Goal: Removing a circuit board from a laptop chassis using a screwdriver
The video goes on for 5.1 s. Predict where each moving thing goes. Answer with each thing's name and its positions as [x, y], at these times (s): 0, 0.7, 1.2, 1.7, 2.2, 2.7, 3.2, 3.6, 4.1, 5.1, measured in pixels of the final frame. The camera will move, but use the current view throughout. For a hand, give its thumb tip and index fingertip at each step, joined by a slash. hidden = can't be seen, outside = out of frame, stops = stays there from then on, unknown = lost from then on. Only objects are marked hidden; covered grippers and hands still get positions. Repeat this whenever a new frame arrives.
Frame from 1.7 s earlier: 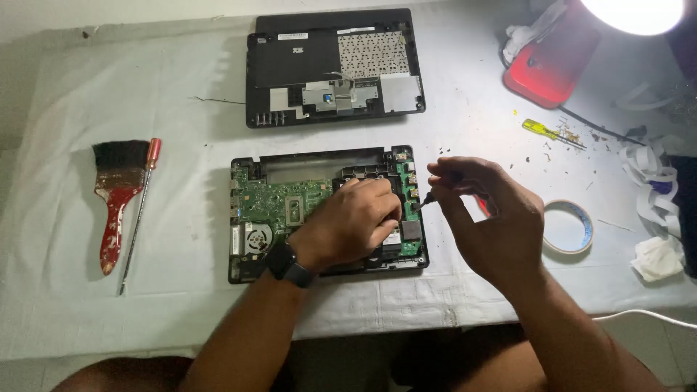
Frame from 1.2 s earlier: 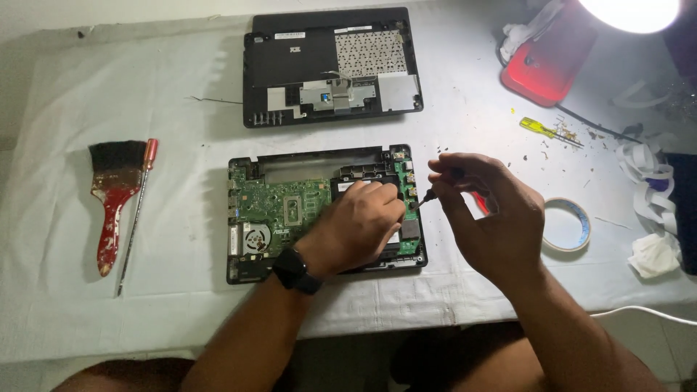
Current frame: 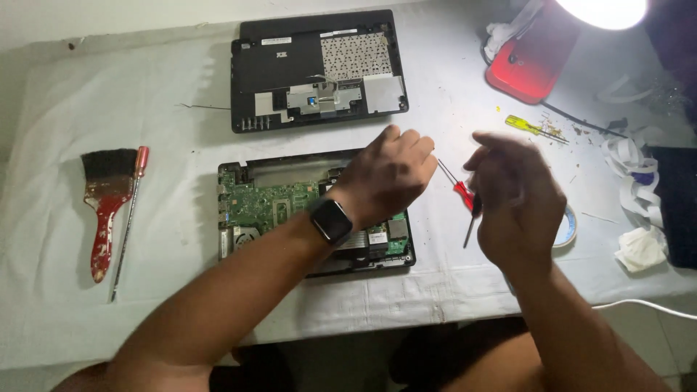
small black screwdriver: [476, 209] hidden hidden [385, 234] [380, 247] [386, 243] [410, 207] [400, 210] [393, 209] [392, 213]
left hand: [414, 155]/[411, 176] [413, 163]/[408, 186] [415, 164]/[405, 185] [406, 172]/[395, 188] [420, 192]/[402, 201] [413, 195]/[399, 202] [391, 222]/[402, 209] [385, 227]/[390, 223] [386, 225]/[389, 222] [389, 223]/[384, 225]
right hand: [491, 159]/[478, 143] [376, 249]/[353, 220] [375, 252]/[354, 222] [381, 243]/[372, 192] [384, 256]/[369, 241] [388, 254]/[385, 227] [415, 195]/[408, 177] [388, 210]/[387, 190] [386, 217]/[382, 194] [386, 220]/[381, 198]

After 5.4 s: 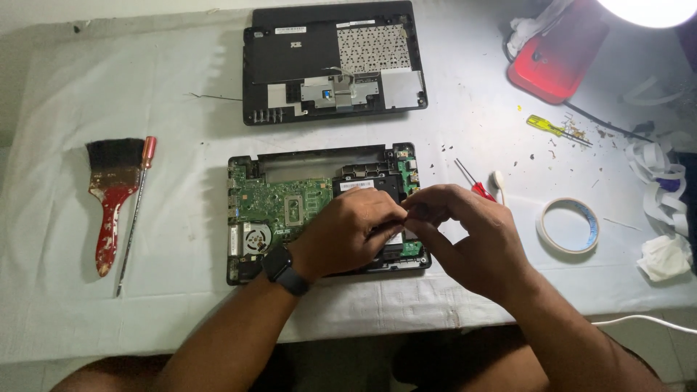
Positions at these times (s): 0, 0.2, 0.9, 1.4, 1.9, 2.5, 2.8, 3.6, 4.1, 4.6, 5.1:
right hand: [409, 220]/[409, 201] [411, 220]/[417, 205] [406, 221]/[401, 209] [410, 218]/[396, 212] [414, 218]/[408, 204] [419, 214]/[401, 204] [406, 223]/[404, 202] [408, 223]/[396, 211] [409, 224]/[394, 216] [411, 220]/[404, 207] [415, 209]/[403, 193]

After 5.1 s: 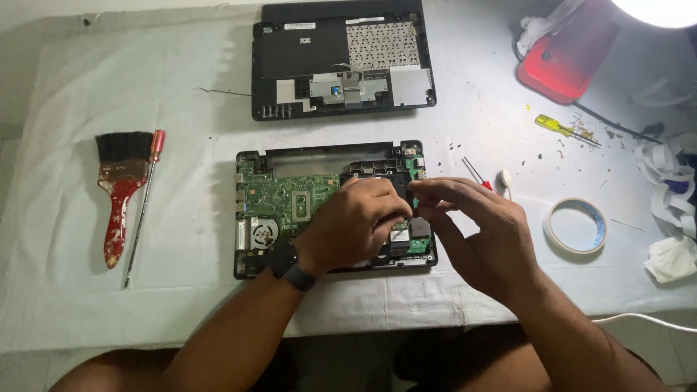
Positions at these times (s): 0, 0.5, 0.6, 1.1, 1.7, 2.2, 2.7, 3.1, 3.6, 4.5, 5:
small black screwdriver: [424, 209] [423, 212] [422, 212] hidden hidden [420, 217] [421, 218] [432, 212] [443, 204] stops
left hand: [404, 218]/[410, 216] [403, 224]/[406, 226] [404, 224]/[404, 227] [401, 221]/[403, 225] [403, 225]/[398, 225] [402, 225]/[404, 223] [402, 226]/[403, 224] [405, 226]/[401, 225] stops
right hand: [423, 206]/[411, 190] [426, 206]/[413, 191] [424, 208]/[413, 192] [418, 215]/[407, 206] [409, 226]/[413, 214] [441, 211]/[415, 213] [437, 212]/[419, 218] [440, 205]/[426, 206] [453, 197]/[441, 201] [462, 192]/[446, 198] [460, 190]/[444, 196]

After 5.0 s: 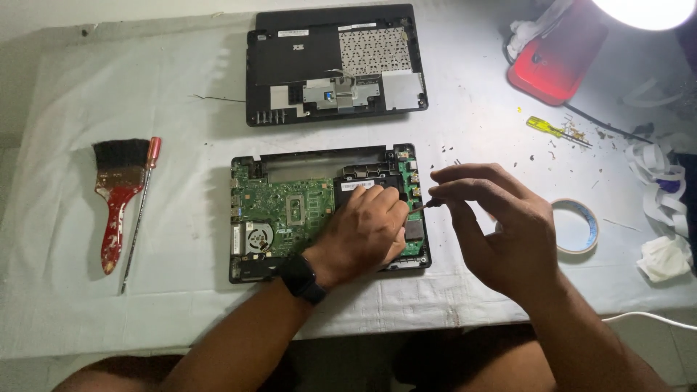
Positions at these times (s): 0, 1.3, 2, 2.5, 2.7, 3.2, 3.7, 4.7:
small black screwdriver: [435, 203] [418, 215] [416, 217] [419, 220] [413, 222] stops
right hand: [449, 192]/[434, 199] [425, 209]/[411, 209] [426, 210]/[414, 217] [429, 212]/[416, 218] [425, 216]/[408, 223] [429, 213]/[413, 222] stops

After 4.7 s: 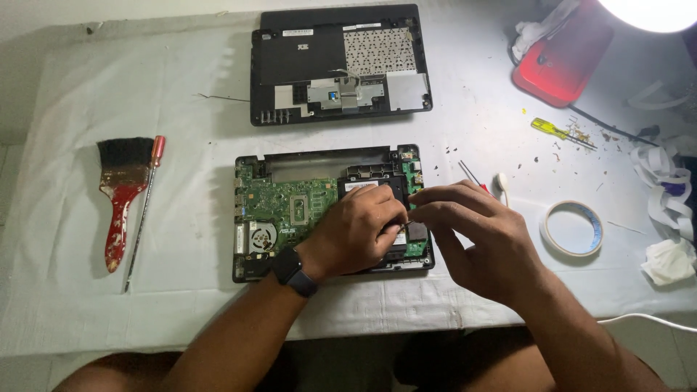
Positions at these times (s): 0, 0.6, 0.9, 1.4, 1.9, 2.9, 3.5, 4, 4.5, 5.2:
small black screwdriver: [416, 220] [427, 214] [429, 214] [470, 190] [507, 179] [477, 197] [484, 202] [470, 205] [461, 214] [464, 210]
left hand: [396, 227]/[397, 225] [399, 230]/[399, 227] [404, 231]/[396, 227] [405, 221]/[397, 224] [435, 170]/[425, 174] [394, 249]/[392, 229] [400, 245]/[388, 239] [400, 241]/[383, 235] [387, 231]/[408, 229] [400, 232]/[399, 239]
right hand: [434, 212]/[416, 223] [436, 206]/[424, 215] [441, 206]/[426, 213] [488, 179]/[478, 187] [534, 164]/[520, 167] [498, 183]/[481, 184] [500, 186]/[489, 189] [482, 190]/[470, 196] [470, 201]/[457, 204] [472, 198]/[461, 201]

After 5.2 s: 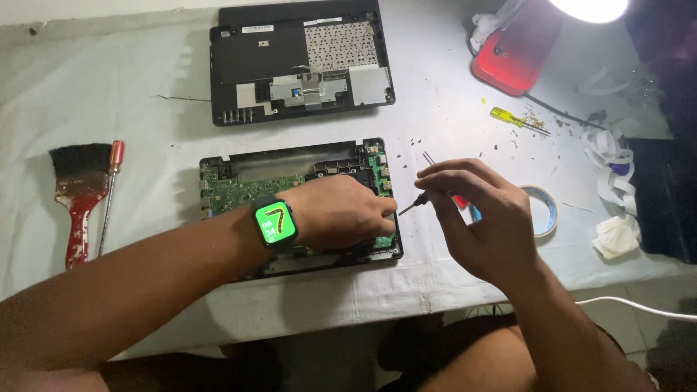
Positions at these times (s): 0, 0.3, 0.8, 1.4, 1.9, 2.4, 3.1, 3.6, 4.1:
small black screwdriver: [423, 198] [424, 198] [432, 190] [470, 166] [478, 165] hidden hidden hidden hidden
small wireless circuit card: [365, 226] [365, 225] [366, 222] [398, 199] [420, 182] [399, 168] [384, 177] [377, 186] [374, 186]
blue and white toothbrush: [476, 215] [476, 215] [476, 215] [476, 215] [476, 215] [476, 215] [482, 207] [445, 216] [408, 231]
left hand: [370, 223]/[369, 229] [373, 224]/[372, 229] [365, 214]/[368, 215] [402, 175]/[404, 189] [417, 178]/[418, 178] [396, 175]/[400, 170] [386, 178]/[383, 170] [380, 178]/[386, 179] [378, 176]/[379, 180]
right hand: [429, 186]/[419, 189] [430, 187]/[420, 190] [442, 177]/[430, 180] [494, 155]/[481, 146] [500, 154]/[484, 142] [494, 182]/[478, 166] [481, 213]/[489, 205] [448, 224]/[448, 210] [419, 247]/[421, 237]

